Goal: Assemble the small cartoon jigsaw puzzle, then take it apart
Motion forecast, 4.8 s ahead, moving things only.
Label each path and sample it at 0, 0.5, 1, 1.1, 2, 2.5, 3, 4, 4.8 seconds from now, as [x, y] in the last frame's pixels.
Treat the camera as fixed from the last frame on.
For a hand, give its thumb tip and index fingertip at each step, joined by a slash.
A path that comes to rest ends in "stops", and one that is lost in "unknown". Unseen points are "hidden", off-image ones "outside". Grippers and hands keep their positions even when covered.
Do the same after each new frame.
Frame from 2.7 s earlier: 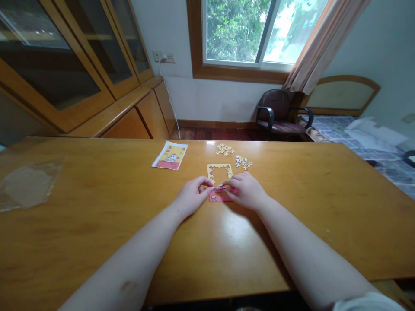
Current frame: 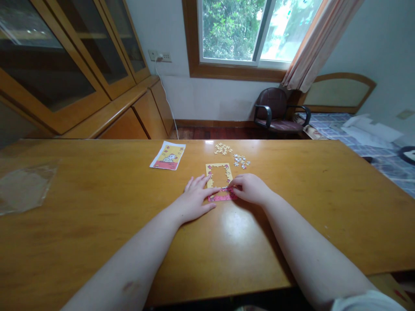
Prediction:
pink puzzle piece: hidden hidden hidden hidden [190, 192] [193, 187] [208, 192] [210, 189] [216, 189]
left hand: [215, 205]/[220, 190] [212, 201]/[214, 185] [211, 199]/[212, 184] [210, 197]/[211, 182] [192, 192]/[190, 188] [193, 188]/[191, 188] [207, 196]/[210, 196] [206, 191]/[210, 190] [206, 193]/[209, 192]
right hand: [234, 189]/[229, 190] [230, 185]/[232, 177] [227, 186]/[228, 175] [227, 186]/[228, 174] [229, 176]/[230, 173] [230, 177]/[229, 174] [230, 176]/[229, 174] [215, 212]/[207, 201] [217, 206]/[213, 199]

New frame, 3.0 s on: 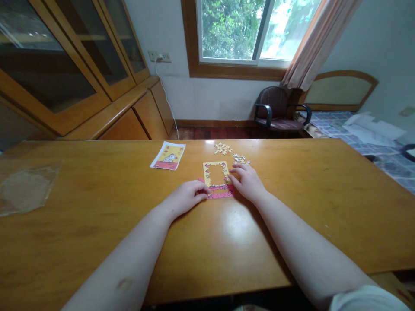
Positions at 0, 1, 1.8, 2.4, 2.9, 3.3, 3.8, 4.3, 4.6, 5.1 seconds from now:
pink puzzle piece: [208, 192] [210, 189] [216, 189] [224, 190] [221, 190] [220, 191] [224, 190] stops
right hand: [230, 175]/[229, 173] [214, 212]/[207, 201] [217, 206]/[213, 198] [225, 194]/[224, 191] [222, 192]/[221, 191] [222, 194]/[220, 192] [225, 193]/[226, 192] [228, 190]/[231, 190] [228, 189]/[231, 190] [226, 187]/[231, 188]

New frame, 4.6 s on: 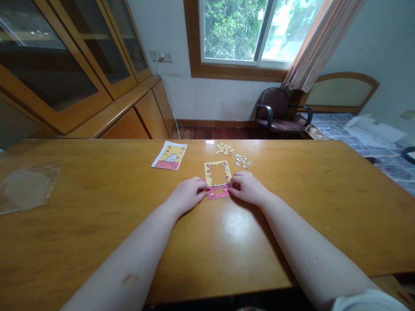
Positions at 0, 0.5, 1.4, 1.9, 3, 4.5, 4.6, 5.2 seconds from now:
pink puzzle piece: hidden hidden [181, 184] [192, 186] [216, 194] stops
left hand: [207, 192]/[211, 191] [208, 192]/[211, 191] [175, 178]/[174, 181] [194, 187]/[193, 187] [217, 199]/[216, 190] [212, 200]/[217, 194] stops
right hand: [230, 189]/[233, 190] [227, 187]/[232, 188] [227, 183]/[234, 187] [227, 183]/[233, 188] [217, 199]/[214, 196] [226, 192]/[224, 194] stops

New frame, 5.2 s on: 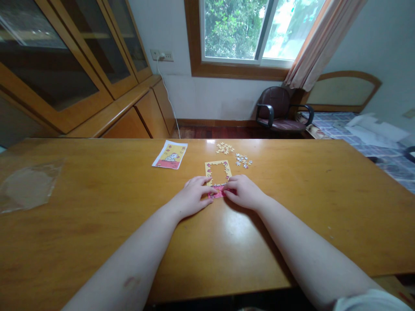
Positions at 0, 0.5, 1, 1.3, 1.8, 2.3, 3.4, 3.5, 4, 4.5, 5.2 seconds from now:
pink puzzle piece: hidden [203, 180] [201, 185] [198, 187] [210, 187] [214, 191] [215, 192] [215, 192] [215, 192] [216, 192] hidden
left hand: [213, 200]/[218, 194] [202, 185]/[203, 175] [199, 184]/[201, 185] [198, 186]/[196, 186] [209, 187]/[210, 186] [215, 190]/[210, 186] [212, 195]/[211, 191] [212, 194]/[211, 192] [212, 195]/[212, 193] [213, 195]/[213, 195] [211, 194]/[212, 178]
right hand: [225, 192]/[223, 194] [225, 191]/[224, 192] [224, 190]/[225, 193] [224, 190]/[225, 193] [222, 193]/[220, 190] [219, 194]/[220, 193] [221, 191]/[221, 192] [221, 191]/[221, 192] [222, 191]/[221, 192] [223, 193]/[221, 195] [222, 188]/[221, 179]

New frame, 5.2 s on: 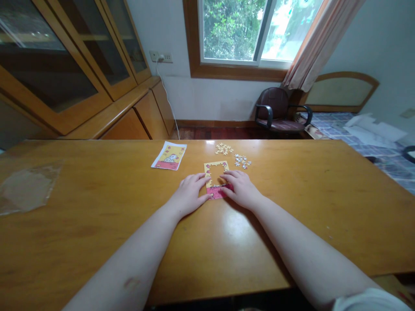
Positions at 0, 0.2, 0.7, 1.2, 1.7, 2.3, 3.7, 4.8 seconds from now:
left hand: [210, 195]/[211, 179] [211, 196]/[209, 179] [210, 195]/[209, 185] [194, 173]/[194, 171] [186, 161]/[181, 168] [212, 178]/[213, 168] [204, 169]/[207, 168] [204, 169]/[207, 169]
right hand: [221, 189]/[220, 179] [223, 185]/[223, 180] [224, 184]/[225, 183] [248, 166]/[248, 164] [237, 172]/[237, 164] [240, 170]/[238, 170] [240, 182]/[240, 183] [240, 188]/[242, 185]

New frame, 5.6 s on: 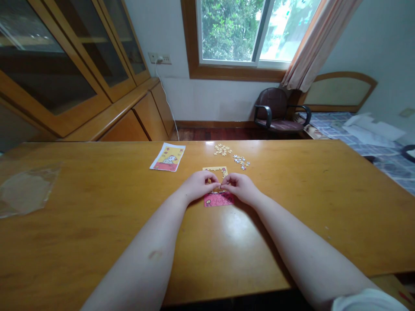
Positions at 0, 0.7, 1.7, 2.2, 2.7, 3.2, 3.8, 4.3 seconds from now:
left hand: [218, 185]/[218, 186] [216, 187]/[215, 189] [216, 188]/[214, 191] [215, 189]/[213, 190] [215, 186]/[214, 188] [208, 176]/[207, 173] [208, 178]/[207, 172] [206, 175]/[205, 170]
right hand: [221, 187]/[223, 187] [223, 185]/[224, 187] [221, 189]/[223, 191] [220, 189]/[223, 190] [220, 189]/[223, 190] [220, 192]/[221, 193] [220, 193]/[221, 195] [236, 168]/[241, 159]

